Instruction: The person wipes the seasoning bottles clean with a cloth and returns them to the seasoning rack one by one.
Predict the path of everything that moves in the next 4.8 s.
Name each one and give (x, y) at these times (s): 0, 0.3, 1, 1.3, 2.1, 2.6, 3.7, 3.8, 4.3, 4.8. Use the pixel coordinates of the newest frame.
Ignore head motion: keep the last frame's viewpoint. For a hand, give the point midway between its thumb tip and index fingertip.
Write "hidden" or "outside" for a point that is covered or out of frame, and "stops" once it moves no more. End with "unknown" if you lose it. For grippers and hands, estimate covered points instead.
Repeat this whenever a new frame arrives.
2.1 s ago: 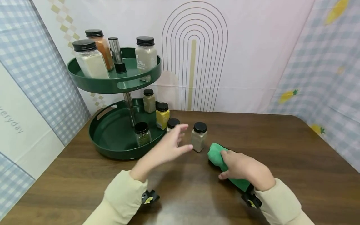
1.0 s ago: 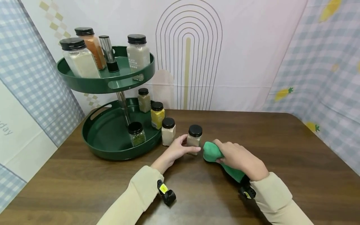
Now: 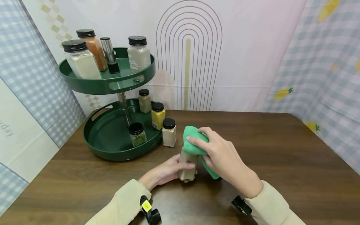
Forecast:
green cleaning cloth: (200, 149) (203, 148) (221, 148) (209, 153) (222, 147) (211, 155) (223, 155) (225, 155) (207, 152) (212, 156)
right hand: (198, 145) (202, 144) (218, 136) (206, 141) (219, 134) (208, 145) (220, 145) (220, 143) (208, 148) (217, 151)

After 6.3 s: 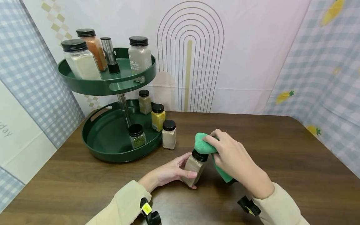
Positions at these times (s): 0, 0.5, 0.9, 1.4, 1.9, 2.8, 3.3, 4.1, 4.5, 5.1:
green cleaning cloth: (212, 152) (223, 149) (205, 152) (205, 151) (220, 152) (217, 151) (205, 153) (221, 148) (216, 152) (213, 151)
right hand: (212, 145) (222, 142) (206, 148) (208, 145) (220, 144) (215, 146) (210, 147) (222, 144) (221, 148) (218, 147)

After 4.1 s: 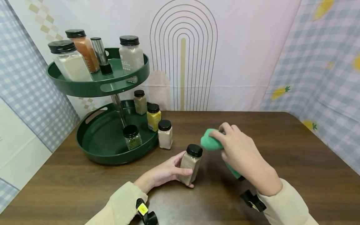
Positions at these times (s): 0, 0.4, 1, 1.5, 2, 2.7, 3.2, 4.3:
black-lidded jar of tan seasoning: (190, 164) (190, 165) (188, 163) (188, 162) (188, 162) (189, 165) (190, 161) (189, 157)
green cleaning cloth: (217, 147) (212, 150) (209, 150) (216, 148) (212, 152) (192, 155) (197, 157) (204, 147)
left hand: (196, 160) (196, 160) (194, 158) (194, 158) (193, 156) (189, 152) (189, 150) (189, 148)
right hand: (217, 143) (216, 147) (214, 145) (218, 143) (217, 146) (196, 148) (202, 154) (208, 142)

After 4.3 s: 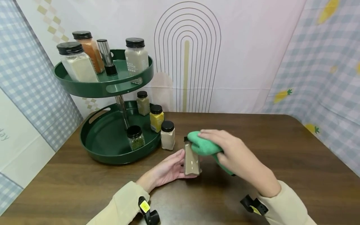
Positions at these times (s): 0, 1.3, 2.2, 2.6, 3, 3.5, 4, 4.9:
black-lidded jar of tan seasoning: (192, 158) (191, 157) (187, 155) (189, 152) (186, 152) (189, 159) (184, 148) (193, 159)
green cleaning cloth: (206, 148) (223, 153) (203, 159) (218, 173) (213, 144) (198, 151) (203, 168) (204, 151)
right hand: (211, 143) (219, 142) (205, 158) (217, 165) (212, 138) (198, 148) (204, 165) (204, 144)

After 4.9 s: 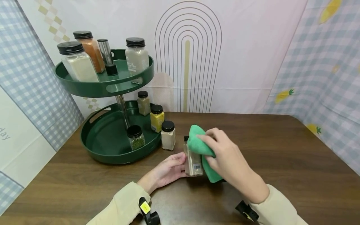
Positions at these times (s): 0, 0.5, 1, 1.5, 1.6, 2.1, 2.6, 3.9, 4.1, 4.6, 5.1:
black-lidded jar of tan seasoning: (193, 159) (192, 151) (192, 156) (192, 161) (189, 150) (189, 151) (191, 162) (189, 161) (190, 146) (191, 156) (190, 154)
green cleaning cloth: (204, 151) (198, 181) (207, 161) (202, 154) (202, 161) (216, 171) (203, 154) (197, 156) (197, 164) (200, 192) (198, 160)
left hand: (192, 153) (187, 151) (189, 149) (189, 148) (188, 147) (187, 146) (189, 147) (186, 149) stops
right hand: (205, 144) (195, 176) (208, 158) (207, 153) (207, 157) (217, 162) (205, 149) (202, 155) (201, 162) (201, 183) (202, 158)

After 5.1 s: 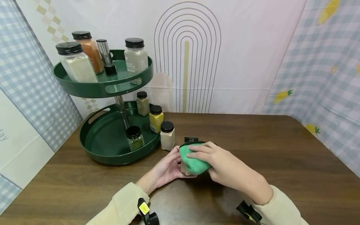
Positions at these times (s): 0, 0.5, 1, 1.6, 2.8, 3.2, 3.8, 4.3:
green cleaning cloth: (197, 161) (197, 183) (217, 159) (205, 153) (217, 147) (200, 155) (201, 173) (209, 176)
right hand: (201, 159) (200, 179) (213, 150) (204, 148) (214, 142) (201, 153) (202, 171) (207, 167)

